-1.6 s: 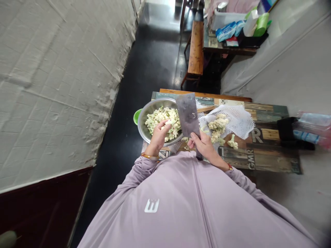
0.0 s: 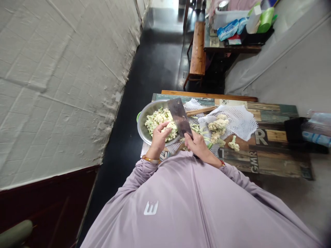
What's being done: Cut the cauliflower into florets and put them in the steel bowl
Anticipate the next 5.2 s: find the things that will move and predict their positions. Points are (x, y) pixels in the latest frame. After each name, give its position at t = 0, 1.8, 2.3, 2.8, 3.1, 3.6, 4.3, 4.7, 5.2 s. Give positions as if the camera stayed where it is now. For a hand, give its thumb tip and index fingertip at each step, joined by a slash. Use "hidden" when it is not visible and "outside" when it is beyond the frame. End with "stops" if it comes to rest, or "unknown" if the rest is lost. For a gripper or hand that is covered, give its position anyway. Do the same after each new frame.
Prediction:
steel cleaver: (180, 118) (158, 127) (164, 121) (164, 120) (175, 115) (179, 112) (181, 118) stops
pale cauliflower piece: (169, 126) hidden hidden hidden (161, 129) (156, 130) (162, 133) (165, 133) (165, 134)
right hand: (185, 135)/(187, 139) (174, 136)/(170, 128) (174, 133)/(171, 126) (173, 133)/(170, 129) (176, 127)/(177, 134) (177, 124)/(179, 129) (180, 131)/(183, 137) stops

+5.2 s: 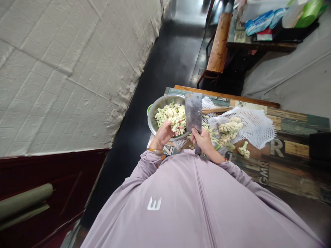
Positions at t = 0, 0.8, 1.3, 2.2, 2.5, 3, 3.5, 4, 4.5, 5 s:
steel cleaver: (193, 114) (247, 131) (271, 151) (275, 132) (263, 121) (260, 124) (229, 141) (212, 141) (223, 141) (222, 132)
long-stemmed cauliflower branch: (226, 141) (232, 138) (236, 137) (249, 141) (241, 138) (230, 140) (229, 138) (221, 138) (222, 140) (232, 140)
left hand: (173, 121)/(177, 119) (190, 119)/(189, 119) (231, 131)/(229, 130) (242, 139)/(233, 136) (234, 144)/(225, 127) (224, 147)/(222, 140) (226, 146)/(221, 140) (219, 148)/(218, 143) (221, 149)/(219, 144) (226, 135)/(226, 133)
right hand: (192, 128)/(193, 134) (237, 138)/(232, 144) (258, 153)/(252, 157) (258, 144)/(255, 145) (249, 137)/(248, 140) (253, 138)/(245, 143) (240, 154)/(233, 146) (225, 152)/(220, 145) (228, 152)/(224, 149) (229, 147)/(226, 140)

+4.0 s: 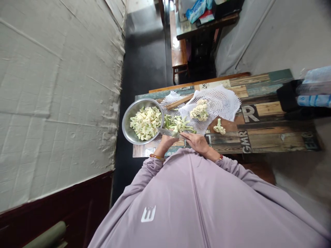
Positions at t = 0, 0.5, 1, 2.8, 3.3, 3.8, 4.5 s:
steel cleaver: (171, 133) (191, 129) (187, 121) (117, 107) (123, 106) (124, 111) (126, 105)
long-stemmed cauliflower branch: (176, 128) (178, 129) (172, 128) (125, 123) (128, 121) (129, 122) (124, 121)
left hand: (179, 138)/(178, 133) (180, 137)/(179, 133) (166, 124)/(173, 123) (128, 124)/(127, 119) (130, 123)/(125, 118) (130, 125)/(126, 119) (118, 122)/(122, 118)
right hand: (185, 139)/(180, 134) (197, 138)/(195, 135) (196, 132)/(194, 127) (129, 127)/(126, 115) (135, 124)/(131, 114) (136, 126)/(132, 117) (129, 125)/(133, 121)

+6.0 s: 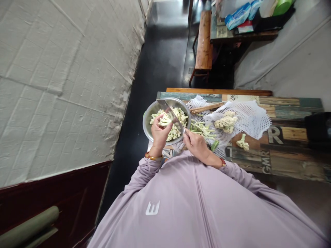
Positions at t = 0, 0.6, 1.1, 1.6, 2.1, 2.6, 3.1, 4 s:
steel cleaver: (171, 115) (176, 114) (176, 115) (173, 117) (174, 116) (173, 118) (166, 120) (175, 113)
long-stemmed cauliflower branch: (166, 121) (169, 122) (168, 124) (166, 125) (165, 125) (163, 127) (162, 128) (160, 123)
left hand: (173, 123)/(164, 116) (175, 124)/(168, 117) (174, 126)/(167, 119) (174, 128)/(166, 120) (170, 127)/(165, 121) (169, 129)/(164, 124) (168, 129)/(163, 124) (162, 128)/(160, 119)
right hand: (185, 135)/(180, 129) (185, 133)/(183, 138) (181, 132)/(183, 137) (176, 133)/(176, 136) (174, 130)/(178, 136) (173, 131)/(177, 136) (171, 133)/(174, 139) (176, 127)/(180, 137)

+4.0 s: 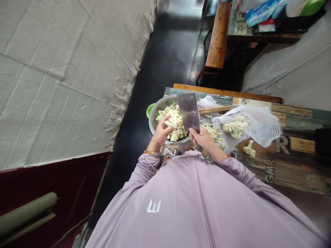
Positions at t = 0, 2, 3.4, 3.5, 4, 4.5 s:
steel cleaver: (189, 113) (186, 120) (200, 111) (208, 111) (205, 119) (204, 118)
long-stemmed cauliflower branch: (171, 122) (182, 127) hidden hidden hidden hidden
left hand: (174, 128)/(171, 117) (188, 130)/(186, 122) (171, 124)/(170, 122) (170, 126)/(170, 123) (177, 128)/(177, 127) (180, 128)/(181, 123)
right hand: (189, 128)/(192, 138) (192, 134)/(191, 138) (194, 122)/(196, 127) (200, 122)/(202, 128) (201, 131)/(202, 137) (200, 131)/(202, 138)

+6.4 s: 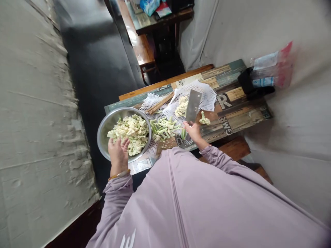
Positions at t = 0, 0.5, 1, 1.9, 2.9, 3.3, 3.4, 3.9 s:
steel cleaver: hidden hidden (216, 109) (200, 107) (186, 104) (172, 135) (169, 138) (169, 136)
small stemmed cauliflower floret: (204, 119) (204, 121) (204, 122) (177, 130) (174, 134) (174, 138) hidden hidden
left hand: (125, 137)/(118, 135) (164, 129)/(162, 127) (172, 131)/(171, 130) (184, 136)/(178, 130) (185, 140)/(178, 134) (181, 137)/(176, 136) (181, 137)/(176, 136) (180, 138)/(176, 138)

